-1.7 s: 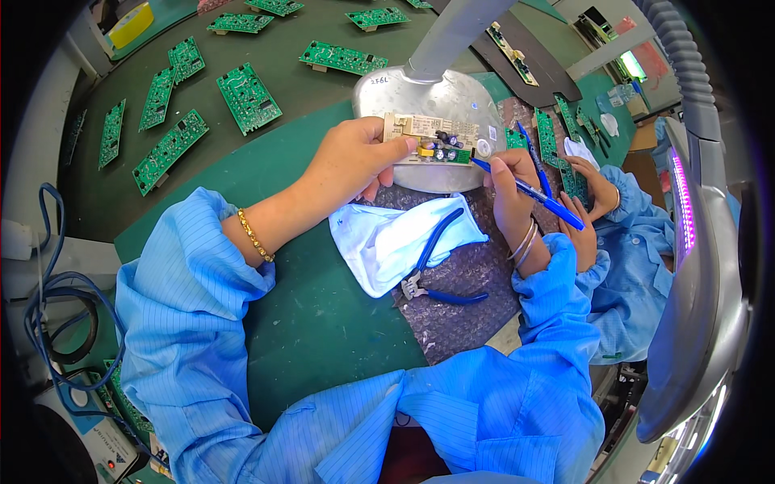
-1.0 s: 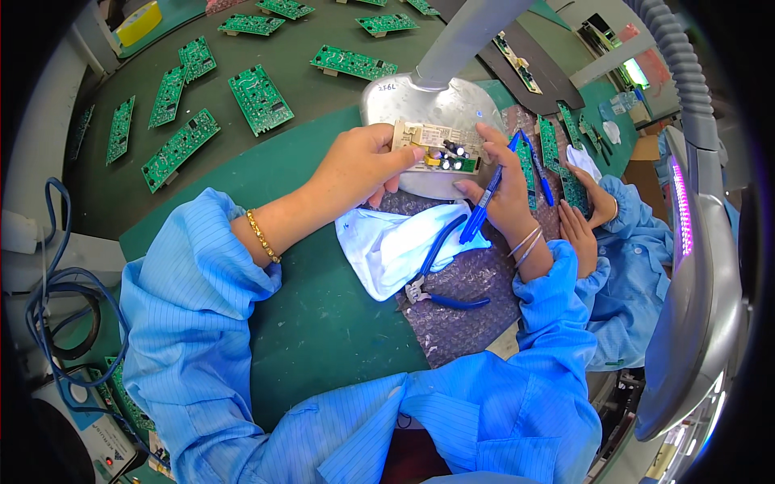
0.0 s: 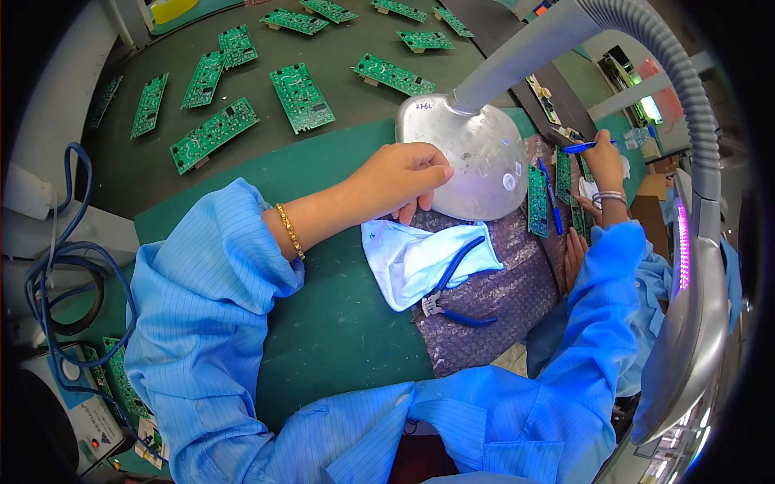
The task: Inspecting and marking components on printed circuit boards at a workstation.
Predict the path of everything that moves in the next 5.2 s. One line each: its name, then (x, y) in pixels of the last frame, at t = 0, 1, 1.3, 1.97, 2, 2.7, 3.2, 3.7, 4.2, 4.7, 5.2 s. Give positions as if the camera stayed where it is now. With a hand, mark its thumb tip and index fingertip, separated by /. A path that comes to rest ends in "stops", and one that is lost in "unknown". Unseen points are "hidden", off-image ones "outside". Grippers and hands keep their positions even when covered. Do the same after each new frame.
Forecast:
blue marker pen: (586, 146) (433, 43) (492, 53) (538, 248) (531, 247) (550, 257) (552, 258) (557, 271) (557, 275) (555, 277) (550, 280)
green and cream circuit board: (570, 136) hidden hidden (549, 109) stops
green and cream circuit board: (425, 40) (419, 41) (497, 31) (522, 214) (513, 214) (504, 215) (508, 213) (509, 217) (507, 219) (503, 218) (491, 217)
left hand: (448, 173)/(445, 183) (447, 192)/(449, 196) (441, 199)/(445, 197) (464, 243)/(488, 168) (464, 245)/(490, 169) (457, 234)/(471, 179) (456, 230)/(474, 171) (452, 233)/(468, 158) (452, 235)/(468, 154) (451, 233)/(463, 153) (445, 234)/(455, 152)
right hand: (584, 141)/(598, 141) (426, 51)/(425, 32) (493, 58)/(500, 43) (518, 238)/(547, 222) (510, 237)/(539, 222) (508, 241)/(559, 224) (506, 238)/(572, 231) (513, 252)/(582, 238) (522, 260)/(584, 239) (524, 259)/(578, 235) (522, 259)/(576, 238)

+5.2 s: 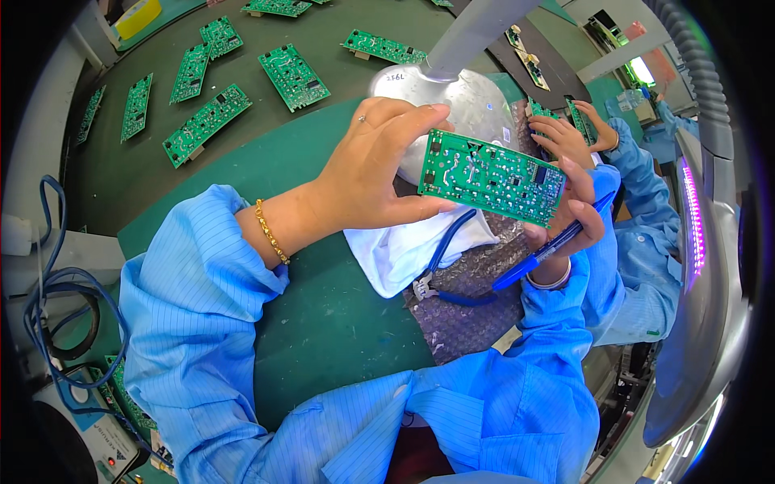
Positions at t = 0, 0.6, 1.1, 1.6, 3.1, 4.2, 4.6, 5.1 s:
blue marker pen: (553, 244) (533, 215) (527, 207) (525, 208) (511, 206) (543, 182) (476, 185) (584, 157)
green and cream circuit board: (492, 178) (475, 157) (468, 149) (463, 148) (435, 138) (410, 136) (407, 137) (534, 71)
left hand: (442, 202)/(449, 114) (417, 113)/(453, 173) (394, 85)/(459, 161) (393, 86)/(455, 158) (411, 105)/(418, 148) (397, 111)/(394, 141) (395, 113)/(395, 142) (378, 89)/(395, 140)
right hand: (523, 224)/(577, 200) (511, 183)/(541, 156) (498, 182)/(529, 156) (493, 185)/(523, 158) (485, 178)/(497, 151) (510, 147)/(498, 150) (443, 181)/(462, 139) (567, 117)/(591, 119)

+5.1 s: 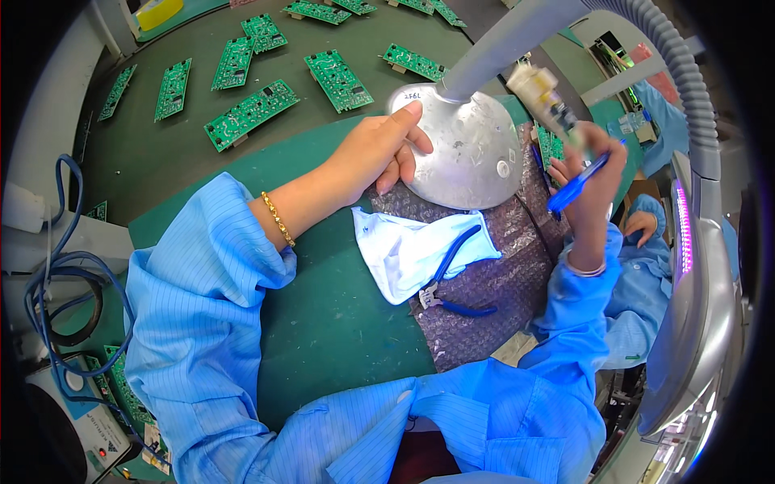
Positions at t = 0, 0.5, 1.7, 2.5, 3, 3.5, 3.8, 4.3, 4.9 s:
blue marker pen: (584, 179) (580, 116) (441, 66) (526, 242) (519, 256) (542, 265) (539, 264) stops
green and cream circuit board: (545, 102) (558, 112) hidden hidden hidden hidden hidden hidden hidden
green and cream circuit board: (414, 63) (414, 63) (408, 60) (479, 195) (463, 214) (465, 213) (465, 210) (459, 202) (452, 204)
left hand: (416, 105)/(422, 153) (417, 131)/(420, 155) (415, 153)/(422, 166) (435, 218)/(455, 143) (430, 230)/(449, 166) (431, 226)/(443, 163) (429, 221)/(442, 160) (427, 215)/(439, 151) (423, 219)/(433, 145)
right hand: (570, 144)/(592, 146) (581, 118)/(597, 111) (438, 67)/(441, 57) (496, 218)/(535, 205) (481, 238)/(523, 221) (505, 248)/(569, 228) (500, 247)/(563, 230) (497, 238)/(560, 224) (499, 242)/(558, 217)

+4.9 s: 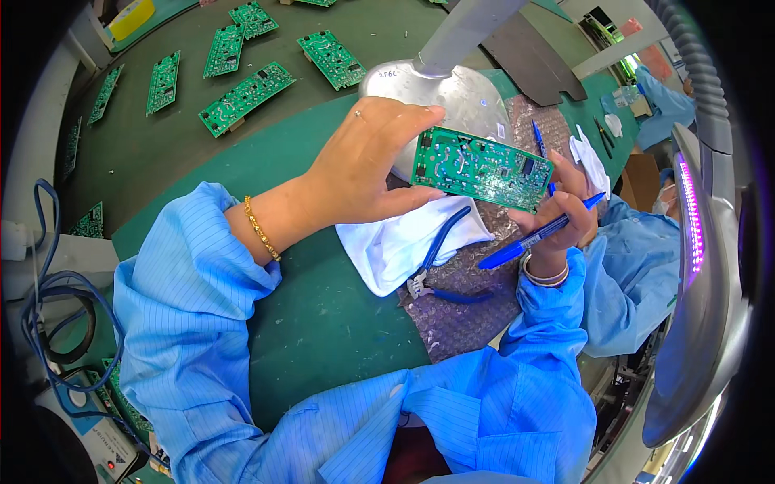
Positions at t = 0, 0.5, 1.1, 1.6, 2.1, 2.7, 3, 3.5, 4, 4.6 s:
blue marker pen: (542, 231) (543, 231) (540, 222) (546, 233) (540, 216) (522, 208) (518, 206) (543, 200) (529, 173) (504, 183)
green and cream circuit board: (482, 169) (482, 169) (475, 162) (475, 164) (469, 140) (457, 128) (452, 129) (423, 121) stops
left hand: (428, 194)/(444, 117) (430, 193)/(445, 117) (430, 193)/(441, 113) (434, 194)/(433, 99) (432, 141)/(430, 134) (428, 146)/(428, 124) (430, 146)/(424, 129) (409, 123)/(405, 125) stops
right hand: (504, 215)/(561, 189) (500, 211)/(561, 190) (500, 206)/(552, 180) (519, 208)/(558, 185) (527, 169)/(542, 165) (511, 159)/(526, 156) (506, 159)/(522, 157) (527, 171)/(517, 149) (491, 145)/(497, 147) (472, 168)/(498, 137)

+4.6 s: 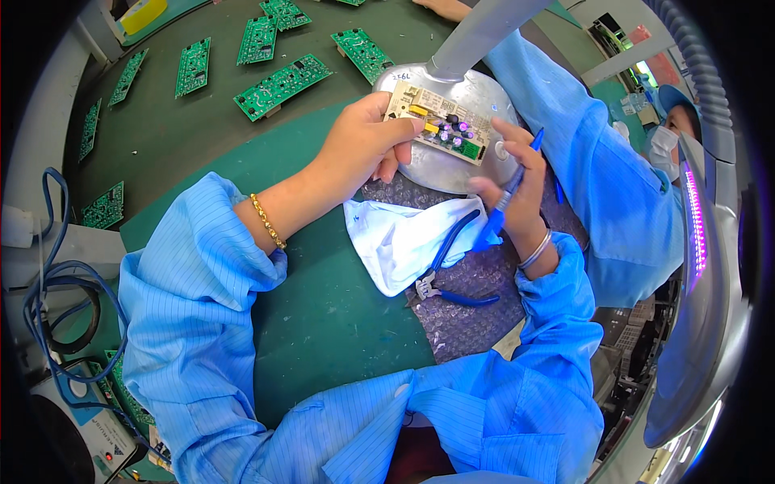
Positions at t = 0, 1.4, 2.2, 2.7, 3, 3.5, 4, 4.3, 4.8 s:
blue marker pen: (510, 191) (519, 226) (512, 223) (586, 168) (544, 96) (528, 183) (525, 189) (531, 193) (557, 198)
green and cream circuit board: (438, 123) (449, 170) (440, 165) (569, 87) (527, 80) (525, 61) stops
green and cream circuit board: (363, 54) (373, 52) (336, 46) (340, 44) (349, 48) (360, 55) (388, 29) (451, 145) (514, 147)
left hand: (420, 123)/(416, 124) (361, 69)/(365, 43) (343, 77)/(350, 54) (346, 78)/(348, 55) (342, 77)/(333, 36) (352, 79)/(360, 32) (364, 79)/(346, 17) (400, 173)/(417, 114) (457, 177)/(487, 119)
right hand: (480, 175)/(507, 146) (473, 206)/(526, 198) (460, 214)/(509, 199) (572, 127)/(595, 134) (533, 90)/(553, 91) (505, 152)/(530, 141) (490, 177)/(523, 144) (487, 195)/(535, 138) (519, 187)/(578, 153)

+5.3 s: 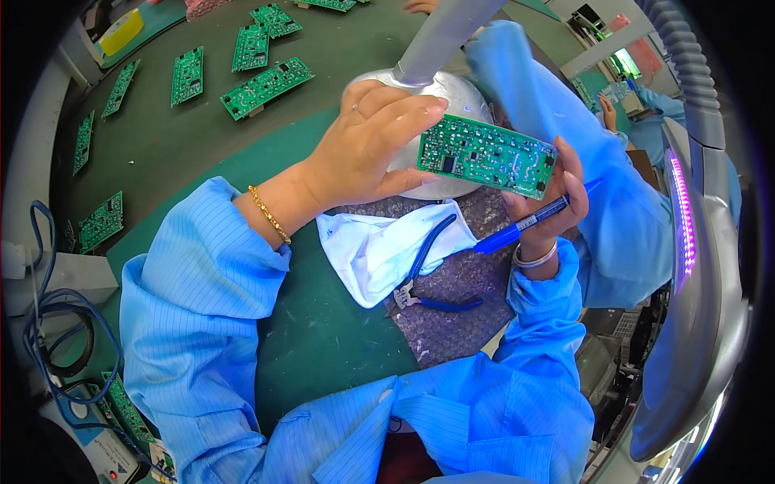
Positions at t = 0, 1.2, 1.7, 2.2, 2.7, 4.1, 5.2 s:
blue marker pen: (538, 217) (541, 226) (544, 227) (546, 229) (545, 231) (544, 229) (537, 211)
right hand: (498, 193)/(570, 177) (511, 202)/(575, 182) (527, 210)/(578, 173) (527, 209)/(576, 176) (522, 209)/(573, 185) (518, 197)/(567, 187) (515, 185)/(552, 158)

